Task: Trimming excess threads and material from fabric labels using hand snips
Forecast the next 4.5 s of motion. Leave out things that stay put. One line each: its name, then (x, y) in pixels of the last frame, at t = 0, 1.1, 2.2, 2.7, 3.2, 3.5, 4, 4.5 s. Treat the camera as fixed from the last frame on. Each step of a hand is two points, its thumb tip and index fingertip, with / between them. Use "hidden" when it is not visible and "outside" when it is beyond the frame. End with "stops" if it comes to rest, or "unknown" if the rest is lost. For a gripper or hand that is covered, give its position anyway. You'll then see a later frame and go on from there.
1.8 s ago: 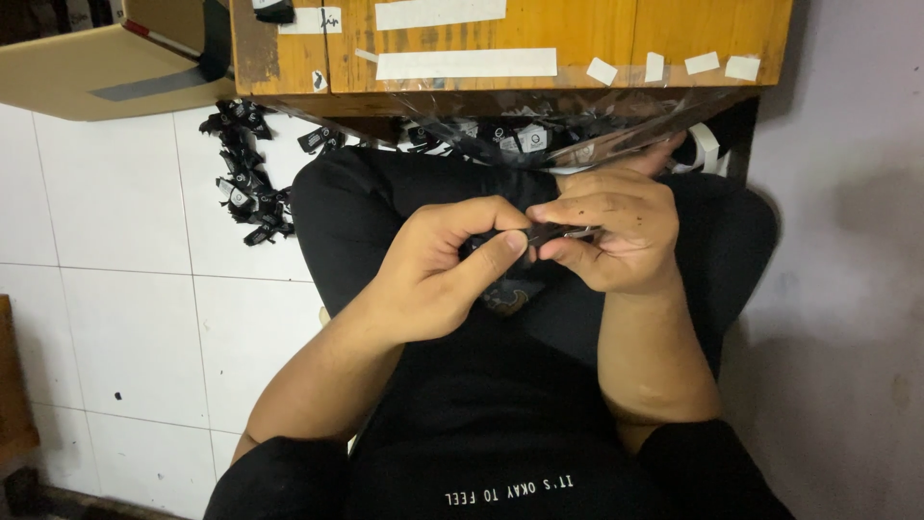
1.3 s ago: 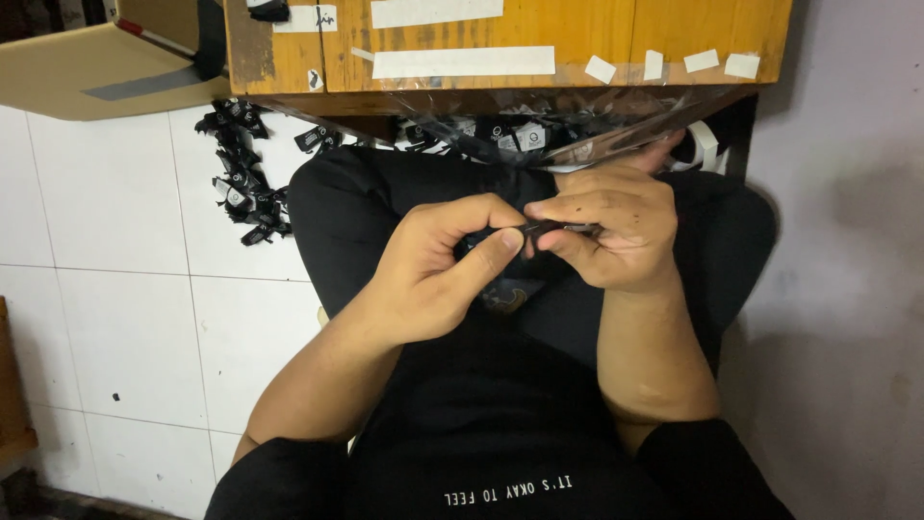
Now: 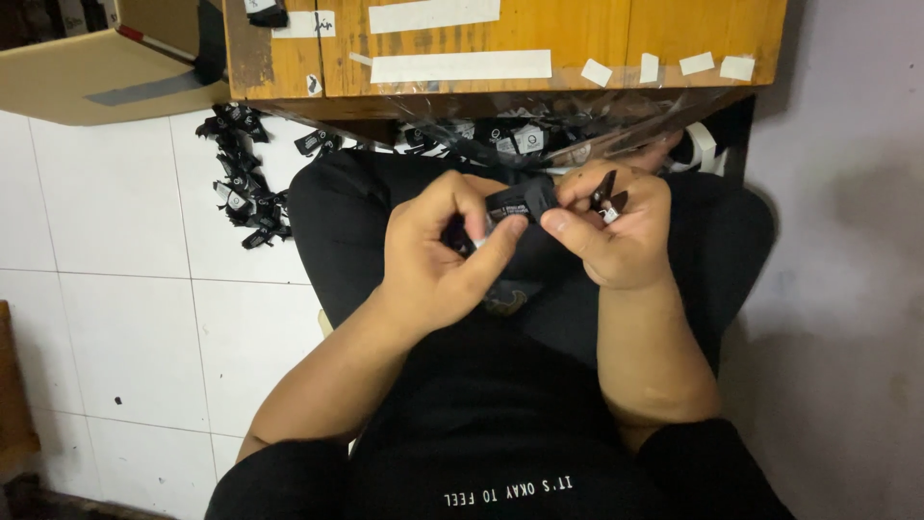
black thread snips: (606, 201) (613, 186) (602, 186) (589, 183) (583, 184) stops
bunch of black fabric labels: (508, 207) (497, 201) (498, 205) (493, 204) (484, 208) stops
left hand: (518, 221)/(473, 252) (503, 203)/(511, 199) (503, 203)/(518, 180) (508, 207)/(515, 179) (502, 203)/(509, 187) (507, 210)/(504, 196) (503, 205)/(495, 197) (488, 205)/(499, 195)
right hand: (536, 215)/(559, 205) (552, 193)/(553, 182) (543, 190)/(551, 179) (535, 189)/(543, 178) (532, 188)/(537, 184) (528, 189)/(533, 185) (519, 189)/(525, 189) (527, 194)/(534, 185)

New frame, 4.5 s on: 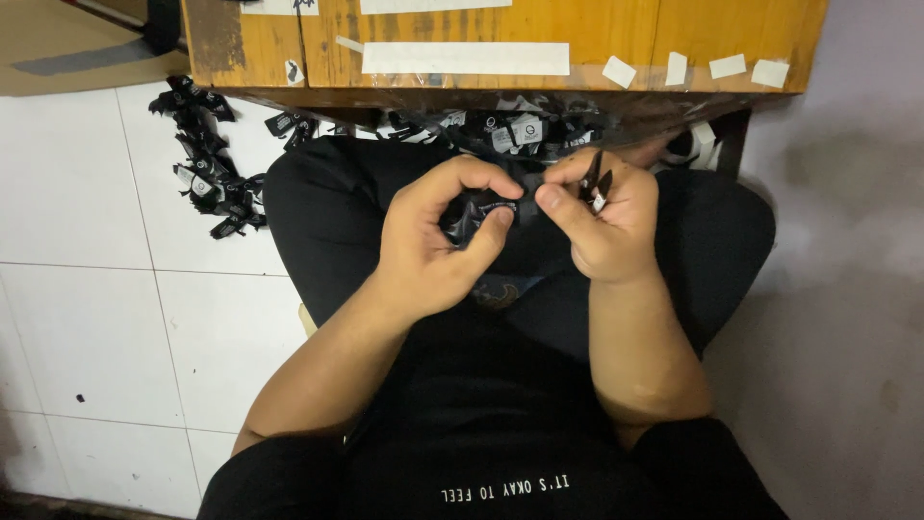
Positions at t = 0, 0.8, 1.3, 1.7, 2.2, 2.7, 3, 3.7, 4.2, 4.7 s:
black thread snips: (595, 185) (614, 187) (625, 192) (611, 203) (599, 231) (596, 225) (594, 231) stops
bunch of black fabric labels: (489, 208) (500, 207) (506, 210) (512, 199) (512, 204) (511, 221) (513, 222) (511, 214) stops
left hand: (504, 205)/(517, 195) (528, 203)/(535, 190) (541, 211)/(527, 200) (541, 204)/(501, 179) (540, 218)/(505, 192) (540, 228)/(510, 210) (540, 228)/(514, 210) (536, 222)/(515, 195) (537, 218)/(517, 195) (534, 213)/(514, 191)
right hand: (540, 190)/(548, 179) (536, 206)/(561, 186) (545, 213)/(563, 193) (630, 206)/(561, 195) (567, 248)/(547, 219) (561, 246)/(558, 210) (554, 249)/(556, 215) (547, 256)/(556, 221) (550, 248)/(553, 228) (553, 241)/(549, 227)

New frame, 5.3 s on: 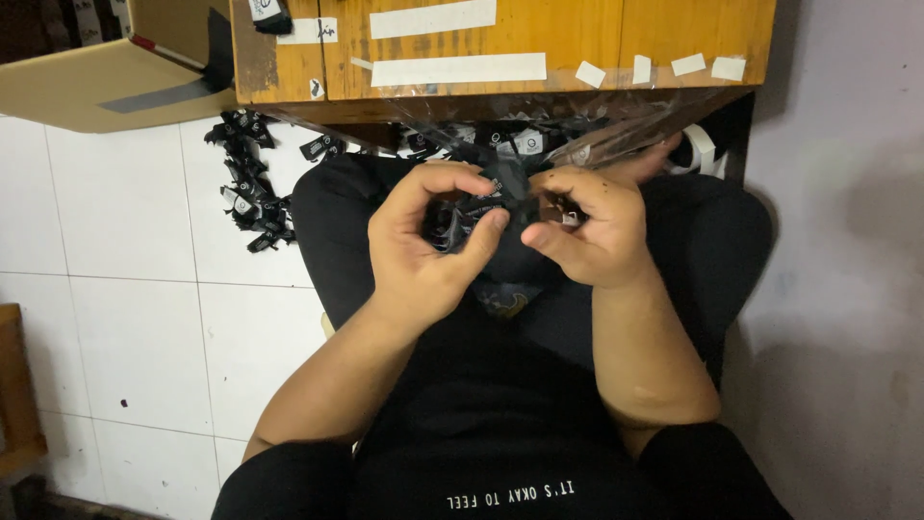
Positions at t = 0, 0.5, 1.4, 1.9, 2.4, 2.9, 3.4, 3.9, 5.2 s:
black thread snips: (564, 212) (568, 216) (580, 198) (572, 191) (580, 195) (577, 206) (578, 206) (573, 202) (570, 202)
bunch of black fabric labels: (484, 205) (484, 205) (475, 200) (472, 196) (499, 212) (502, 212) (494, 216) (506, 219) (497, 211)
left hand: (502, 213)/(486, 192) (506, 214)/(490, 193) (496, 205)/(472, 182) (507, 211)/(468, 181) (524, 229)/(501, 201) (496, 204)/(481, 182) (513, 218)/(507, 192) (500, 210)/(505, 186) (478, 228)/(510, 187)
right hand: (511, 228)/(524, 198) (516, 213)/(532, 208) (543, 205)/(537, 186) (534, 210)/(532, 176) (525, 201)/(543, 187) (519, 199)/(537, 198) (514, 191)/(537, 190) (512, 187)/(535, 186) (511, 194)/(530, 184)

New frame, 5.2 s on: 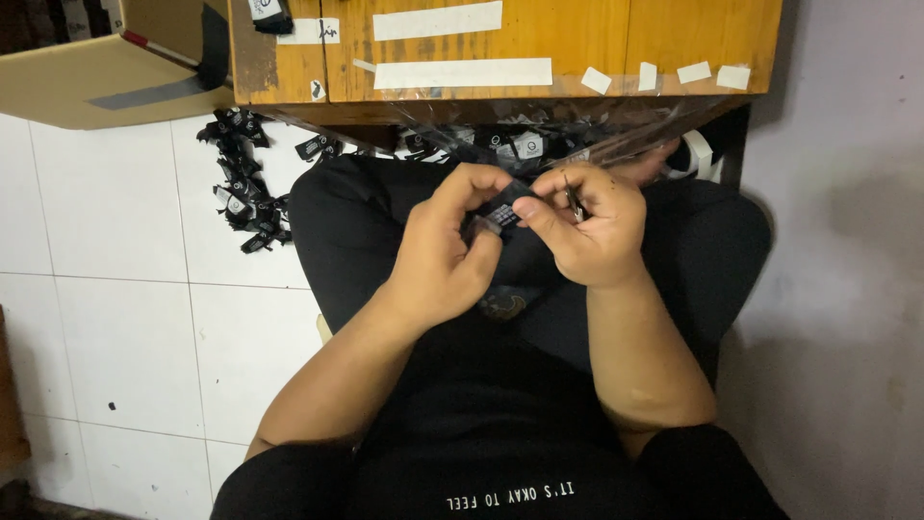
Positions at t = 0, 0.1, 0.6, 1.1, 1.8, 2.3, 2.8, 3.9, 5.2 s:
black thread snips: (573, 202) (571, 204) (558, 217) (560, 210) (554, 201) (556, 200) (553, 201) (570, 202) (594, 196)
bunch of black fabric labels: (501, 211) (502, 207) (492, 211) (483, 211) (480, 208) (483, 208) (482, 209) (487, 215) (510, 235)
left hand: (482, 228)/(516, 187) (479, 224)/(524, 181) (478, 224)/(520, 202) (492, 214)/(513, 203) (494, 204)/(510, 198) (497, 205)/(513, 198) (500, 206)/(515, 200) (498, 210)/(506, 216) (517, 219)/(519, 211)
right hand: (515, 194)/(534, 184) (515, 195)/(532, 189) (498, 212)/(519, 208) (505, 200)/(519, 198) (505, 198)/(516, 194) (506, 198)/(518, 196) (504, 198)/(517, 199) (517, 217)/(527, 202) (536, 206)/(548, 189)

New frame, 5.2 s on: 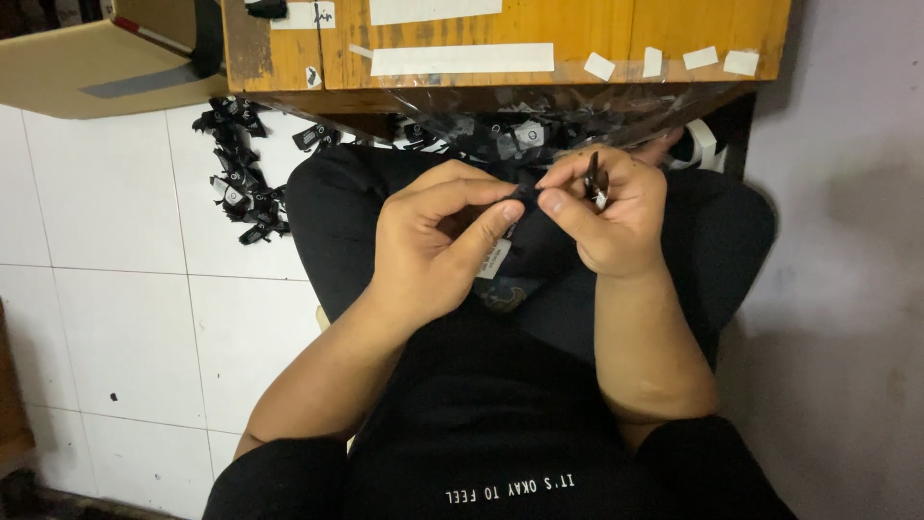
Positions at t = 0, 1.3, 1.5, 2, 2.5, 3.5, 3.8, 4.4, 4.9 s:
black thread snips: (596, 183) (579, 190) (581, 188) (584, 188) (585, 183) (582, 185) (579, 184) stops
right hand: (536, 194)/(549, 177) (522, 195)/(533, 190) (526, 192)/(538, 188) (521, 202)/(536, 178) (525, 195)/(540, 174) (518, 202)/(534, 180) (519, 197)/(535, 179) (518, 192)/(531, 174) (521, 186)/(530, 169)

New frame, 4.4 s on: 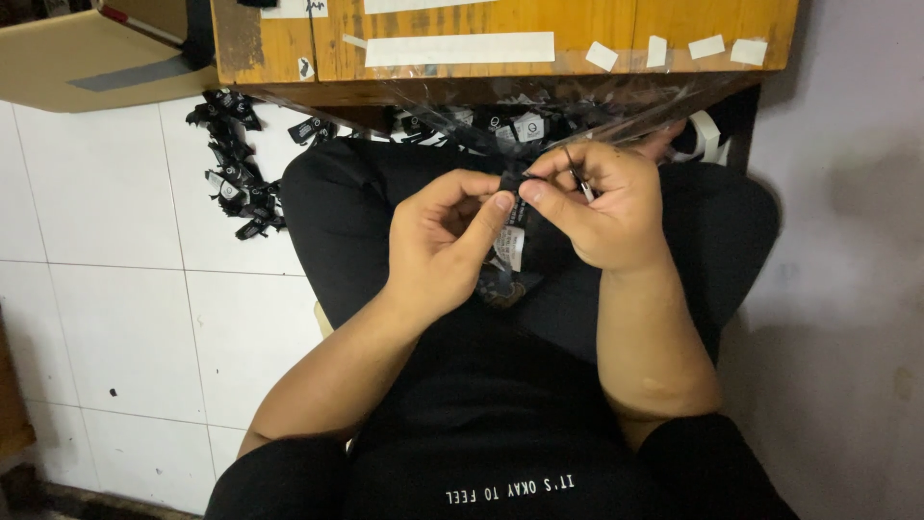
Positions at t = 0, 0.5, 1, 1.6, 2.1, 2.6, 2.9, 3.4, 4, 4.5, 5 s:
black thread snips: (580, 178) (577, 174) (584, 176) (614, 158) (591, 178) (590, 174) (589, 174) (593, 170) (584, 177) (577, 175) (573, 176)
left hand: (507, 195)/(516, 190) (511, 193)/(520, 191) (509, 193)/(519, 195) (505, 197)/(519, 198) (507, 198)/(520, 195) (510, 197)/(515, 189) (511, 195)/(517, 187) (501, 192)/(507, 188) (509, 195)/(513, 195) (515, 205)/(521, 204) (517, 209)/(520, 209)
right hand: (520, 187)/(533, 169) (522, 181)/(532, 164) (525, 180)/(535, 163) (560, 162)/(555, 151) (530, 192)/(540, 175) (527, 186)/(541, 171) (525, 187)/(538, 172) (541, 182)/(542, 170) (527, 186)/(531, 170) (526, 179)/(525, 170) (525, 181)/(524, 172)

